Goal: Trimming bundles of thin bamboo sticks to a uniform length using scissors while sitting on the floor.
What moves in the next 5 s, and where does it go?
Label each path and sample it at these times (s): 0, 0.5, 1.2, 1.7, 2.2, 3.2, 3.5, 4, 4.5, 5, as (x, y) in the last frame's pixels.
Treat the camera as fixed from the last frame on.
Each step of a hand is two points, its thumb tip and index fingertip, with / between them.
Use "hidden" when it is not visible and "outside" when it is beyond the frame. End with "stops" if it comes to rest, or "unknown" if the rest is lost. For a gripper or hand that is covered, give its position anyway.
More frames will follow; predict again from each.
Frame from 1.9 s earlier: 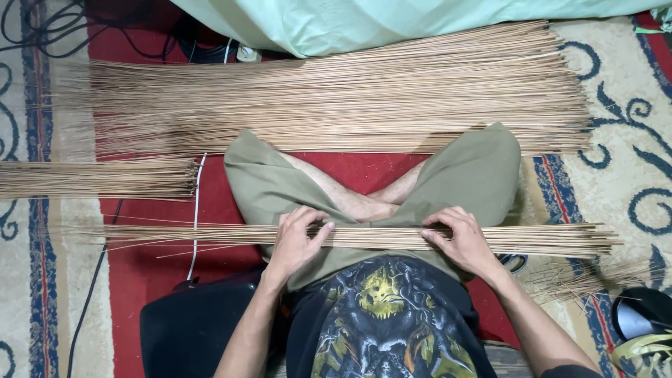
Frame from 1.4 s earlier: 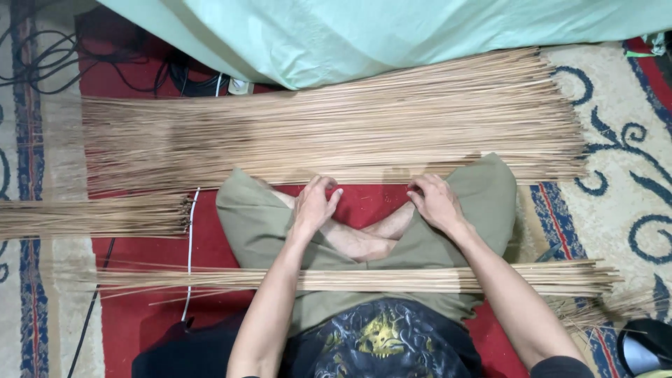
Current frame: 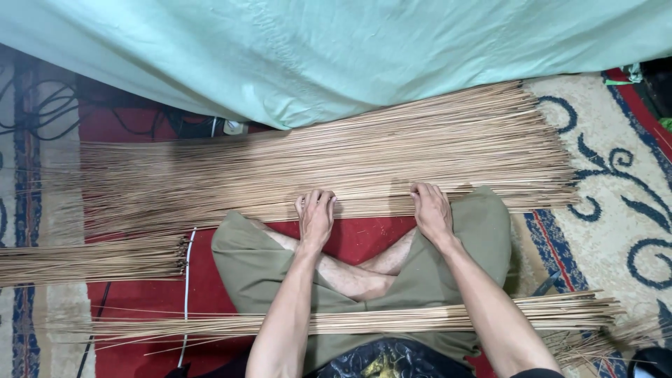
single thin bamboo stick: hidden (381, 238) (378, 319) hidden hidden hidden hidden hidden hidden hidden
single thin bamboo stick: hidden hidden hidden hidden hidden hidden hidden (363, 203) (372, 299) hidden
left hand: (335, 198)/(335, 198) (341, 245)/(346, 241) (340, 326)/(341, 323) (341, 320)/(338, 318) (330, 245)/(327, 241) (326, 212)/(323, 203) (325, 210)/(324, 206) (325, 213)/(332, 208) (311, 305)/(318, 295) (292, 338)/(295, 328)
right hand: (412, 194)/(411, 192) (440, 233)/(438, 230) (444, 320)/(445, 318) (442, 320)/(441, 315) (415, 250)/(413, 244) (400, 204)/(398, 203) (399, 200)/(399, 202) (422, 204)/(420, 201) (430, 300)/(430, 295) (419, 329)/(420, 324)

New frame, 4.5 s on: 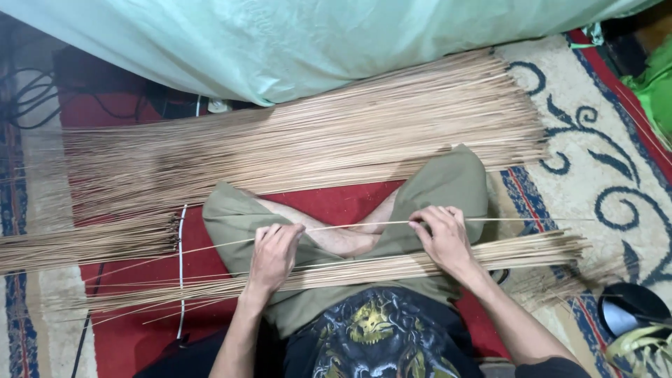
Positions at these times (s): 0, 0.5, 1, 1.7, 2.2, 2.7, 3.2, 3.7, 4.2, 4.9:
single thin bamboo stick: hidden hidden hidden hidden hidden hidden (335, 155) (348, 252) hidden hidden
left hand: (301, 232)/(306, 223) (285, 264)/(287, 254) (311, 269)/(308, 263) (318, 181)/(315, 174) (315, 175)/(315, 169) (315, 166)/(317, 164) (310, 164)/(316, 159) (304, 261)/(306, 257) (307, 274)/(309, 271) (312, 241)/(310, 235)
right hand: (410, 224)/(410, 220) (401, 247)/(401, 244) (395, 257)/(395, 256) (389, 170)/(388, 169) (383, 164)/(383, 162) (382, 156)/(382, 155) (395, 149)/(394, 145) (420, 245)/(418, 243) (429, 258)/(427, 255) (417, 233)/(416, 228)

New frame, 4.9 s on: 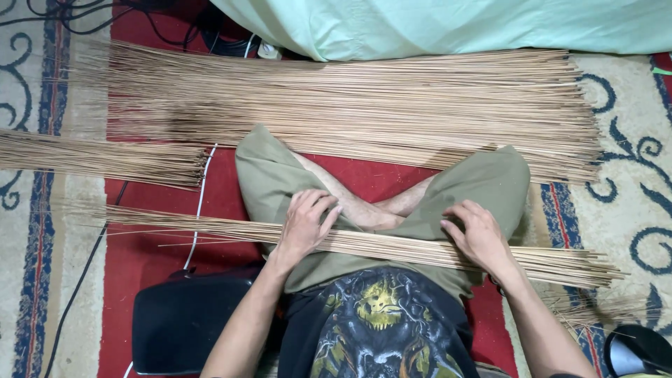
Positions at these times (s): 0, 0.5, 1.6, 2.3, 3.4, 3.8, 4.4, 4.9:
slim bundle of bamboo sticks: (373, 246) (373, 246) (373, 246) (373, 246) (378, 268) (379, 267) (366, 257) (366, 257)
left hand: (339, 208)/(338, 202) (346, 164)/(346, 149) (346, 145)/(352, 143) (361, 186)/(363, 180) (346, 257)/(339, 257) (347, 254)/(337, 256) (360, 180)/(349, 185) (356, 148)/(353, 151)
right hand: (444, 224)/(443, 219) (417, 161)/(417, 160) (423, 144)/(422, 143) (456, 190)/(457, 186) (449, 269)/(451, 266) (446, 267)/(452, 266) (428, 205)/(430, 202) (413, 160)/(411, 158)

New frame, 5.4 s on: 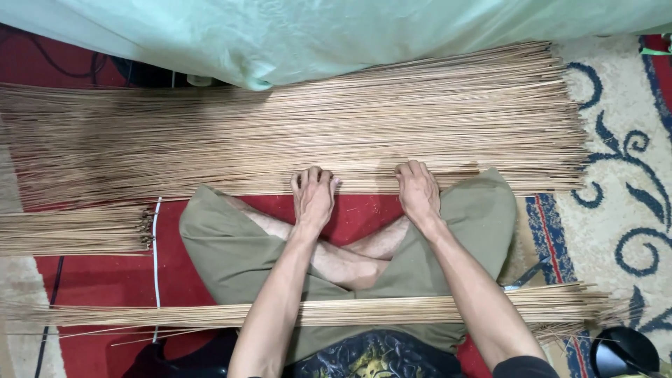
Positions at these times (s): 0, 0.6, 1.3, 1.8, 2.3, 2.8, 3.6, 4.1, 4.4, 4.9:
single thin bamboo stick: hidden (356, 193) (366, 302) hidden hidden hidden hidden hidden hidden hidden
left hand: (338, 180)/(332, 178) (335, 199)/(336, 193) (323, 312)/(327, 308) (328, 319)/(329, 316) (328, 306)/(328, 298) (327, 288)/(329, 281) (331, 282)/(331, 276) (336, 271)/(335, 265) (329, 269)/(325, 258) (332, 201)/(328, 186)
right hand: (399, 176)/(398, 176) (416, 193)/(414, 190) (440, 303)/(443, 299) (440, 312)/(441, 308) (434, 302)/(432, 293) (382, 294)/(384, 287) (416, 225)/(424, 224) (410, 247)/(410, 214) (408, 243)/(402, 232) (409, 191)/(409, 182)

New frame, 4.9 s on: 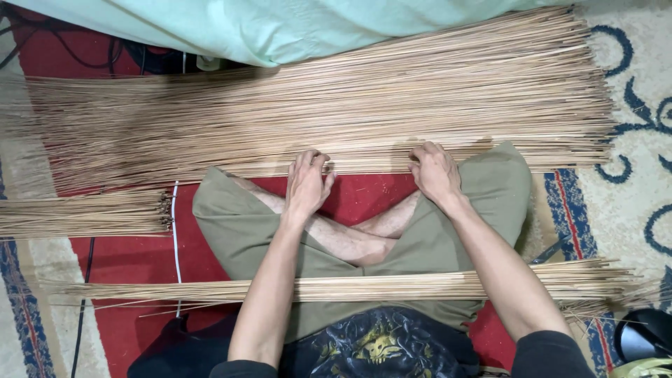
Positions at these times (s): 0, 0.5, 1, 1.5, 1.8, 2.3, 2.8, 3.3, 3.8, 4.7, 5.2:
single thin bamboo stick: hidden hidden hidden (381, 215) (369, 285) hidden hidden hidden hidden hidden hidden
single thin bamboo stick: hidden hidden hidden hidden hidden hidden hidden hidden hidden (388, 192) (380, 284)
left hand: (332, 177)/(328, 163) (332, 172)/(330, 160) (330, 159)/(331, 156) (336, 224)/(337, 220) (316, 291)/(320, 282) (315, 299)/(310, 293) (317, 231)/(312, 233) (324, 174)/(324, 171) (329, 173)/(328, 165) (338, 207)/(336, 195) (308, 298)/(306, 292)
right hand: (411, 166)/(411, 157) (410, 162)/(411, 161) (416, 154)/(416, 152) (449, 214)/(447, 210) (431, 287)/(432, 283) (422, 295)/(423, 290) (420, 220)/(419, 215) (407, 166)/(409, 165) (407, 163)/(408, 161) (465, 194)/(467, 188) (455, 283)/(455, 277)

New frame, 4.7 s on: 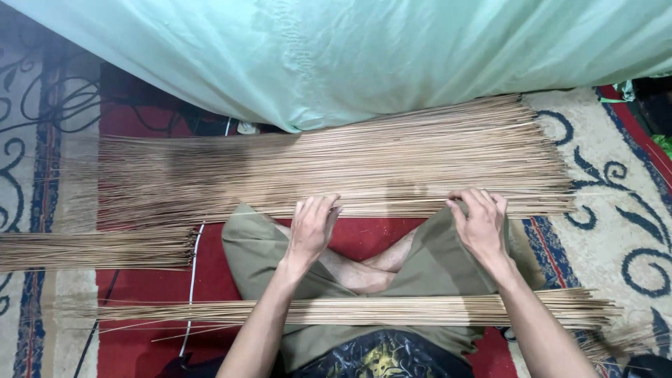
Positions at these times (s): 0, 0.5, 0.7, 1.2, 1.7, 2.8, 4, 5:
single thin bamboo stick: (383, 198) (378, 284) hidden hidden hidden hidden hidden hidden
left hand: (342, 208)/(341, 198) (313, 292)/(311, 288) (310, 296)/(306, 293) (315, 294)/(309, 292) (338, 216)/(335, 212) (336, 194)/(335, 195) (325, 304)/(326, 301) (350, 224)/(353, 217)
right hand: (446, 203)/(447, 198) (446, 287)/(446, 283) (441, 296)/(441, 292) (441, 293)/(440, 288) (412, 211)/(412, 206) (407, 190)/(408, 190) (435, 302)/(434, 299) (404, 217)/(403, 213)

